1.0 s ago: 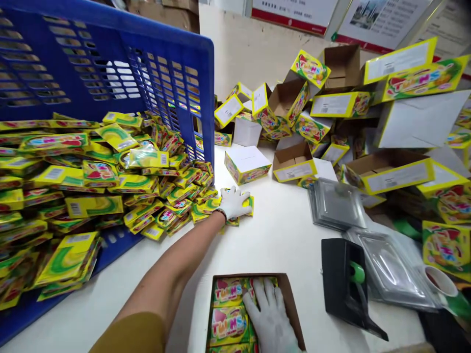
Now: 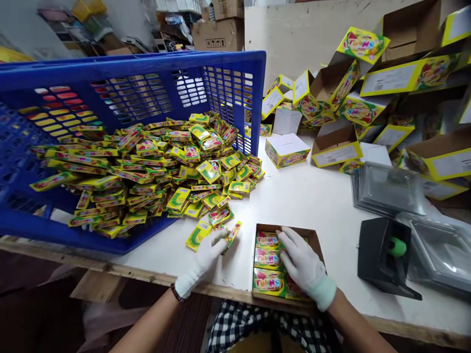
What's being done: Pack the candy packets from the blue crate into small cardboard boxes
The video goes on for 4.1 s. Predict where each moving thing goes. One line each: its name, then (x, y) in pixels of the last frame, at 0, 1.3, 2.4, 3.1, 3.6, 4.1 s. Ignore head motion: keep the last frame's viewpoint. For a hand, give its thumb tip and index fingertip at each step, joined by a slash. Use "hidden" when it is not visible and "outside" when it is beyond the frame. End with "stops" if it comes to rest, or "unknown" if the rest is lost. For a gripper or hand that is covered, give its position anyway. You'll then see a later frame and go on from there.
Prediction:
stack of yellow candy packets: (224, 236) (218, 257) (215, 270) (215, 262) (216, 257) (217, 246)
left hand: (227, 243)/(232, 235) (207, 252)/(211, 241) (212, 258)/(212, 263) (204, 243)/(212, 237) (194, 241)/(201, 228) (182, 234)/(192, 220)
right hand: (283, 249)/(274, 232) (239, 275)/(232, 267) (226, 280)/(217, 266) (231, 273)/(212, 243) (221, 276)/(210, 244) (219, 270)/(218, 229)

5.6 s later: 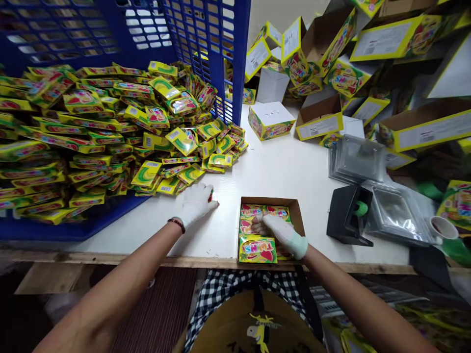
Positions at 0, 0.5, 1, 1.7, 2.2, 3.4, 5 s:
stack of yellow candy packets: (257, 240) (252, 246) (255, 253) stops
yellow candy packet: (209, 195) (203, 212) (194, 219) (194, 219) hidden hidden hidden
yellow candy packet: hidden hidden (262, 215) (256, 246) hidden hidden hidden
stack of yellow candy packets: hidden hidden hidden hidden hidden (200, 203) (187, 222)
left hand: (217, 202)/(213, 194) (215, 219)/(207, 201) (259, 230)/(255, 209) (248, 243)/(256, 234) unknown
right hand: (261, 213)/(253, 224) (257, 252)/(257, 244) (268, 218)/(269, 192) (260, 248)/(251, 239) (257, 219)/(252, 211) (201, 208)/(204, 195) (193, 231)/(182, 208)

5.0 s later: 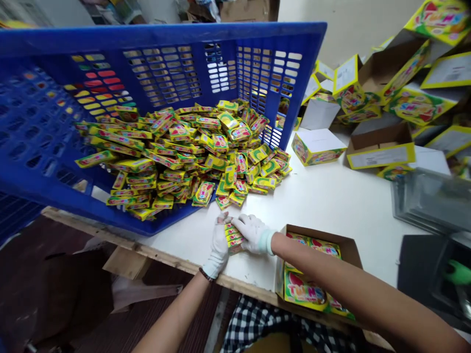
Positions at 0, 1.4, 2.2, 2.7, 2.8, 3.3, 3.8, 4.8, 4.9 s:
stack of yellow candy packets: (234, 236) (296, 258) stops
stack of yellow candy packets: hidden hidden (266, 219) (253, 214) (252, 216) (245, 213) (242, 235) (249, 209) (249, 210)
yellow candy packet: (203, 193) (203, 193) (203, 193) (204, 194) (203, 195) (196, 198) (218, 209) hidden hidden
left hand: (219, 216)/(232, 211) (265, 226)/(263, 216) (240, 208)/(239, 200) (208, 203)/(199, 194) (209, 203)/(198, 195) (224, 215)/(219, 208) (219, 224)/(213, 208) (239, 209)/(242, 204) (236, 208)/(239, 202)
right hand: (237, 246)/(229, 221) (288, 250)/(294, 258) (271, 226)/(265, 216) (259, 213)/(257, 216) (256, 215)/(256, 217) (244, 213)/(250, 212) (248, 240)/(243, 229) (252, 221)/(248, 204) (252, 223)/(247, 204)

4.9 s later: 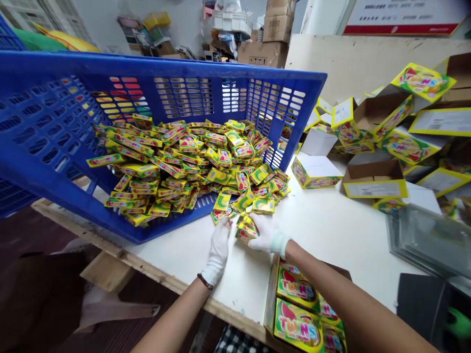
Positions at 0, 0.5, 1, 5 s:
stack of yellow candy packets: (247, 228) (248, 236) (266, 214) (304, 258)
right hand: (249, 243)/(245, 222) (258, 256)/(249, 218) (272, 224)/(271, 206) outside

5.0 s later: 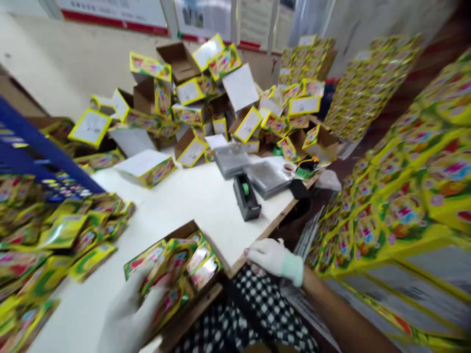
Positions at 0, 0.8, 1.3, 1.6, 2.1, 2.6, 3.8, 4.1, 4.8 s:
yellow candy packet: hidden (179, 270) (149, 317) hidden hidden hidden hidden hidden hidden
yellow candy packet: hidden (7, 342) (7, 342) (7, 342) outside (88, 307) (189, 265) stops
yellow candy packet: (93, 261) (93, 261) (93, 261) (93, 261) (93, 261) (93, 261) (91, 268) (135, 261) (184, 244)
right hand: (241, 258)/(247, 272) (279, 309)/(272, 308) (201, 264)/(200, 264) unknown

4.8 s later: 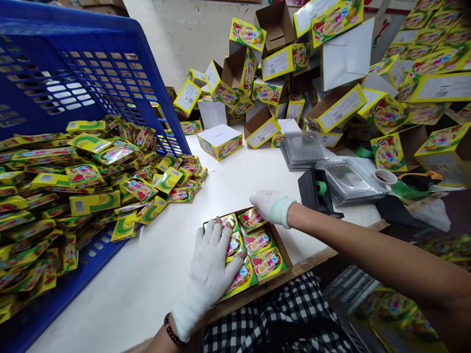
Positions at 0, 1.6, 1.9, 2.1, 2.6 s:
left hand: (243, 252)/(234, 227) (234, 237)/(229, 231) (235, 238)/(232, 232) (220, 244)/(209, 226) (164, 227)/(152, 216)

